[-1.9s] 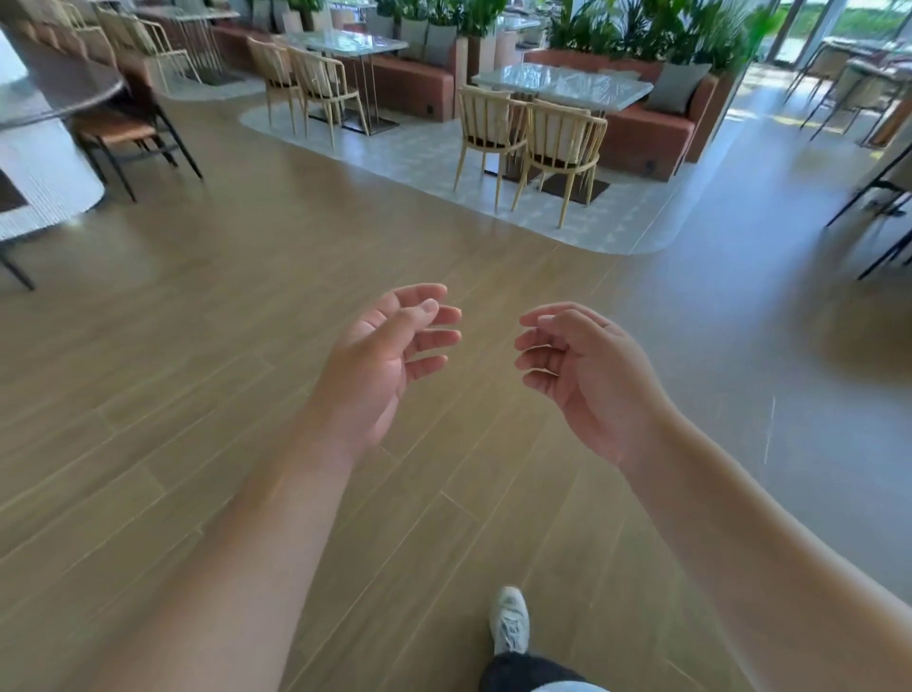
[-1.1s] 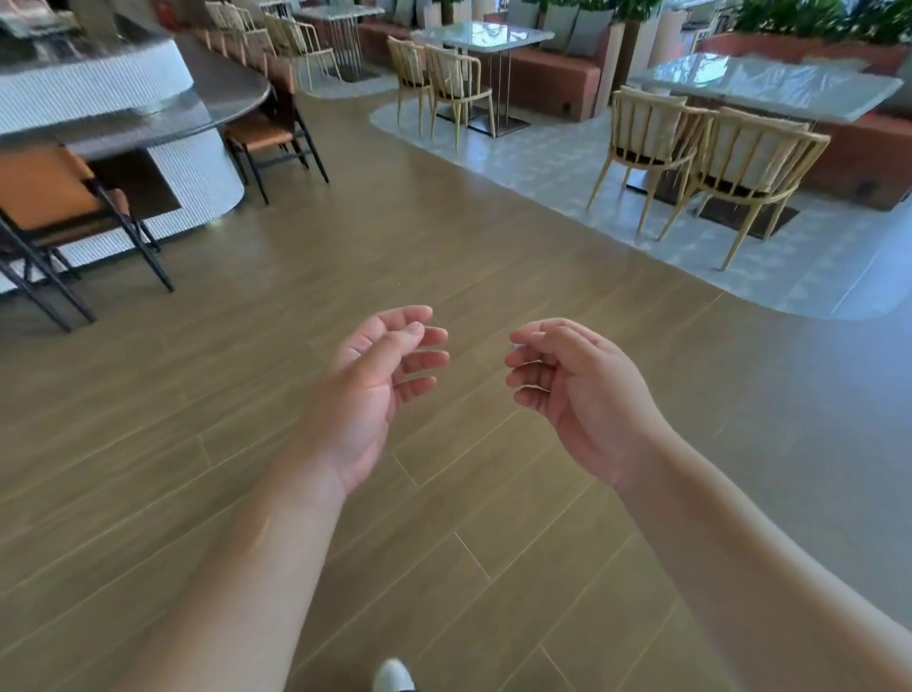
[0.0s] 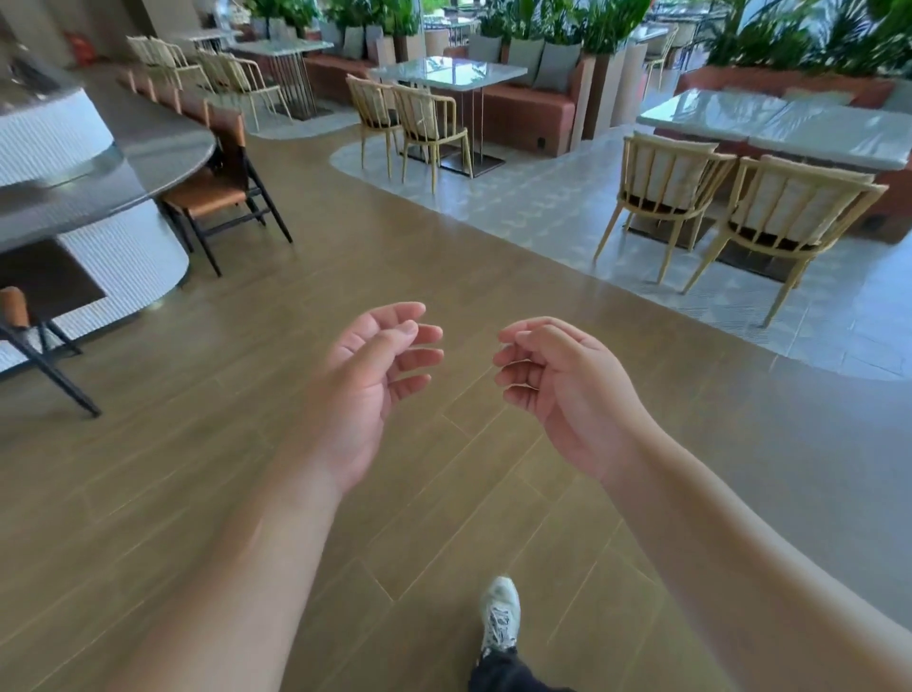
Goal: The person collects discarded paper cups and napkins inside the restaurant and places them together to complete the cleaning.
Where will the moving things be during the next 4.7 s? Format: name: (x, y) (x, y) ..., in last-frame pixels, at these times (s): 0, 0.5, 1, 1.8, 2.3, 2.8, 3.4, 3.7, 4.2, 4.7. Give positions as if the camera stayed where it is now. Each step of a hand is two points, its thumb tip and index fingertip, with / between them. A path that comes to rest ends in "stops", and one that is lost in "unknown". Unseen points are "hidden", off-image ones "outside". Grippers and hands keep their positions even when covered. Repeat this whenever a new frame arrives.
left hand: (408, 331)/(423, 312) (412, 142)/(422, 136) (392, 101)/(400, 97) (391, 66)/(397, 65) (454, 36)/(460, 36) (474, 40)/(479, 41) (485, 16)/(490, 15) (492, 16)/(496, 16) (501, 4)/(504, 4) (513, 14)/(516, 15)
right hand: (513, 342)/(499, 338) (472, 152)/(465, 152) (435, 122)/(426, 116) (416, 69)/(410, 67) (477, 49)/(472, 46) (496, 49)/(492, 46) (506, 23)/(502, 19) (506, 27)/(503, 25) (516, 16)/(513, 14) (525, 21)/(523, 18)

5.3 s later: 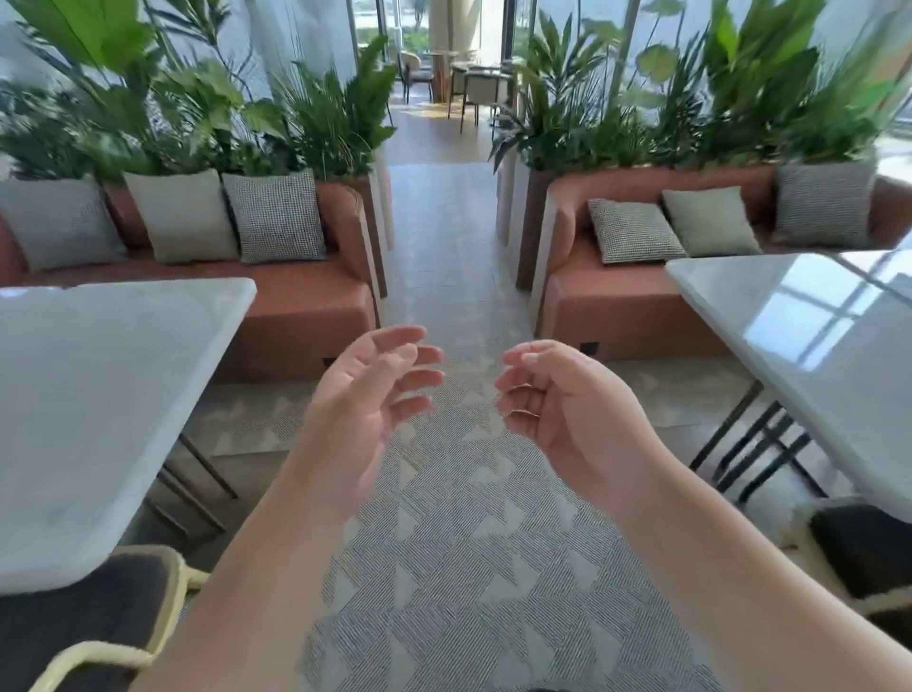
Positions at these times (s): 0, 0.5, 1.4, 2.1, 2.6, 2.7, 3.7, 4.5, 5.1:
left hand: (408, 353)/(421, 335) (388, 241)/(395, 237) (424, 143)/(428, 138) (401, 112)/(406, 112) (432, 82)/(435, 84) (432, 80)/(435, 79) (439, 54)/(442, 54) (442, 45)/(444, 45) (428, 44)/(430, 45)
right hand: (520, 368)/(502, 363) (446, 245)/(437, 235) (451, 149)/(443, 144) (423, 117)/(417, 113) (453, 93)/(449, 88) (457, 91)/(453, 86) (453, 58)/(450, 54) (454, 50)/(452, 48) (440, 49)/(438, 47)

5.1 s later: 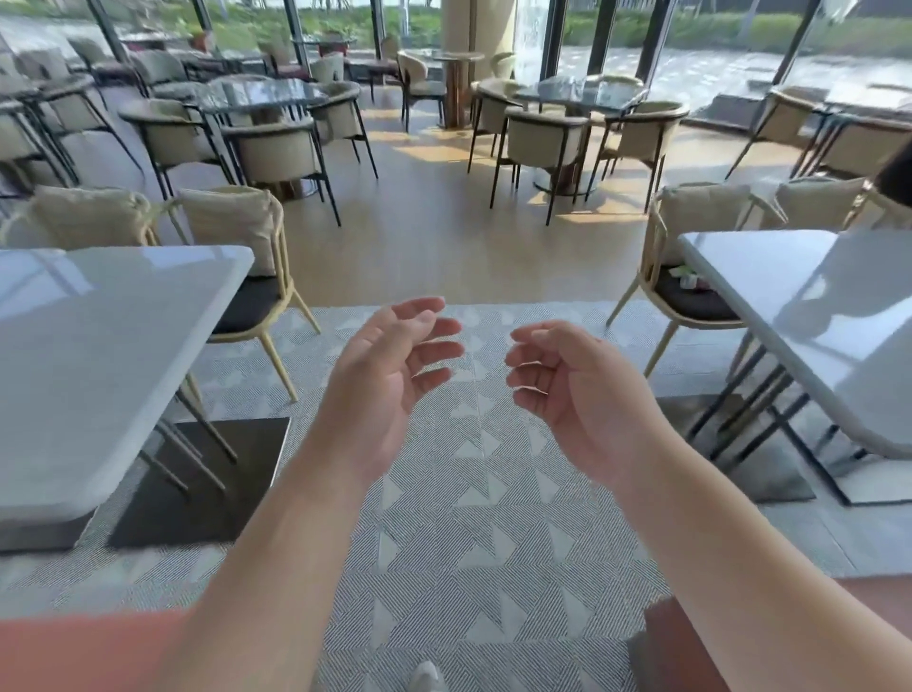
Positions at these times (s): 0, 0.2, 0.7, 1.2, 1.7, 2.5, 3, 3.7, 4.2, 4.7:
left hand: (431, 319)/(444, 306) (388, 235)/(401, 227) (366, 178)/(375, 170) (390, 109)/(393, 106) (352, 107)/(356, 103) (335, 71)/(340, 73) (379, 47)/(382, 49) (386, 46)/(389, 48) (397, 30)/(400, 31) (404, 22)/(407, 23)
right hand: (527, 339)/(512, 339) (467, 257)/(450, 254) (429, 187)/(417, 177) (434, 119)/(427, 110) (390, 112)/(383, 106) (364, 81)/(358, 76) (396, 55)/(392, 49) (406, 48)/(402, 45) (414, 36)/(411, 33) (417, 24)/(415, 22)

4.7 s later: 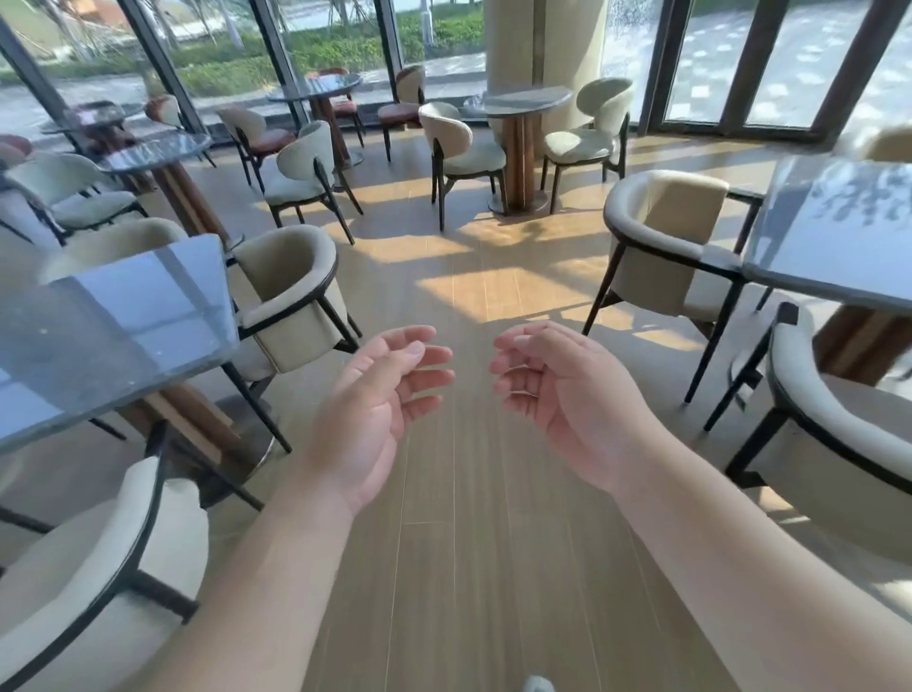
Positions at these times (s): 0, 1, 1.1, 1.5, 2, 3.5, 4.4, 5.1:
left hand: (417, 354)/(435, 338) (381, 126)/(390, 123) (375, 119)/(383, 116) (364, 122)/(369, 119) (372, 82)/(376, 81) (272, 73)/(273, 74) (207, 72)/(207, 73) (130, 84)/(130, 84)
right hand: (513, 348)/(495, 346) (426, 134)/(416, 131) (413, 129)/(404, 126) (395, 116)/(388, 114) (394, 83)/(388, 79) (287, 70)/(283, 68) (225, 70)/(221, 71) (149, 82)/(146, 81)

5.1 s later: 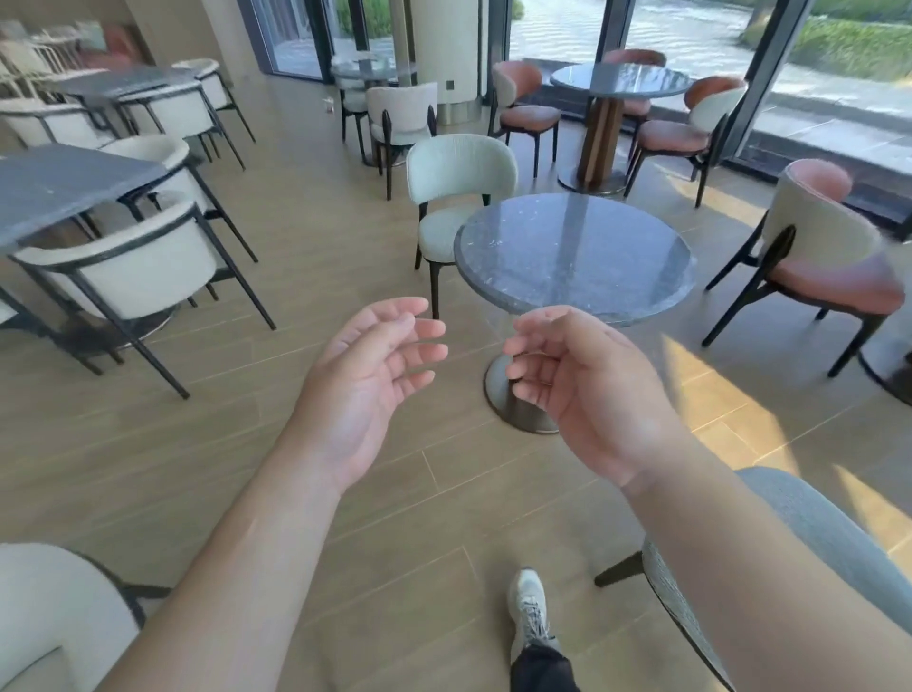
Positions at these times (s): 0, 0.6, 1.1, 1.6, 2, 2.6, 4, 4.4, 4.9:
left hand: (407, 322)/(424, 306) (386, 152)/(396, 141) (299, 87)/(305, 83) (227, 61)/(232, 57) (224, 43)/(227, 41) (214, 52)/(218, 48) (211, 13)/(213, 11) (214, 20)/(217, 18) (217, 4)/(220, 3)
right hand: (536, 330)/(515, 327) (451, 139)/(440, 132) (345, 88)/(334, 82) (270, 63)/(260, 59) (258, 43)/(249, 40) (240, 44)/(233, 42) (232, 15)/(227, 13) (238, 19)/(234, 18) (234, 8)/(231, 7)

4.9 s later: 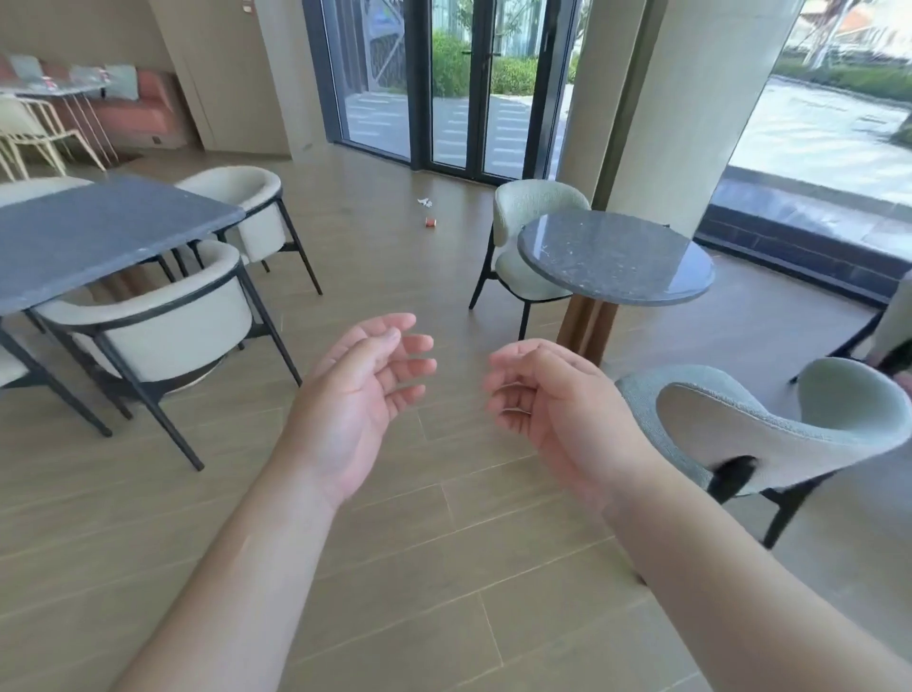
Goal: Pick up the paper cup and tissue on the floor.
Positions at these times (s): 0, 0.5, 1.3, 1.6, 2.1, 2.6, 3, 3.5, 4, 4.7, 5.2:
left hand: (396, 337)/(415, 321) (404, 245)/(408, 240) (381, 143)/(388, 142) (344, 114)/(350, 113) (336, 105)/(343, 106) (362, 85)/(367, 85) (372, 85)/(376, 86) (373, 73)/(377, 74) (374, 76)/(377, 78) (393, 74)/(395, 73) (409, 86)/(412, 87)
right hand: (514, 370)/(487, 362) (452, 249)/(438, 245) (411, 153)/(402, 150) (366, 123)/(358, 121) (356, 111)/(350, 108) (376, 89)/(371, 87) (386, 92)/(382, 90) (385, 82)/(381, 78) (385, 85)/(382, 82) (404, 82)/(402, 80) (412, 98)/(410, 95)

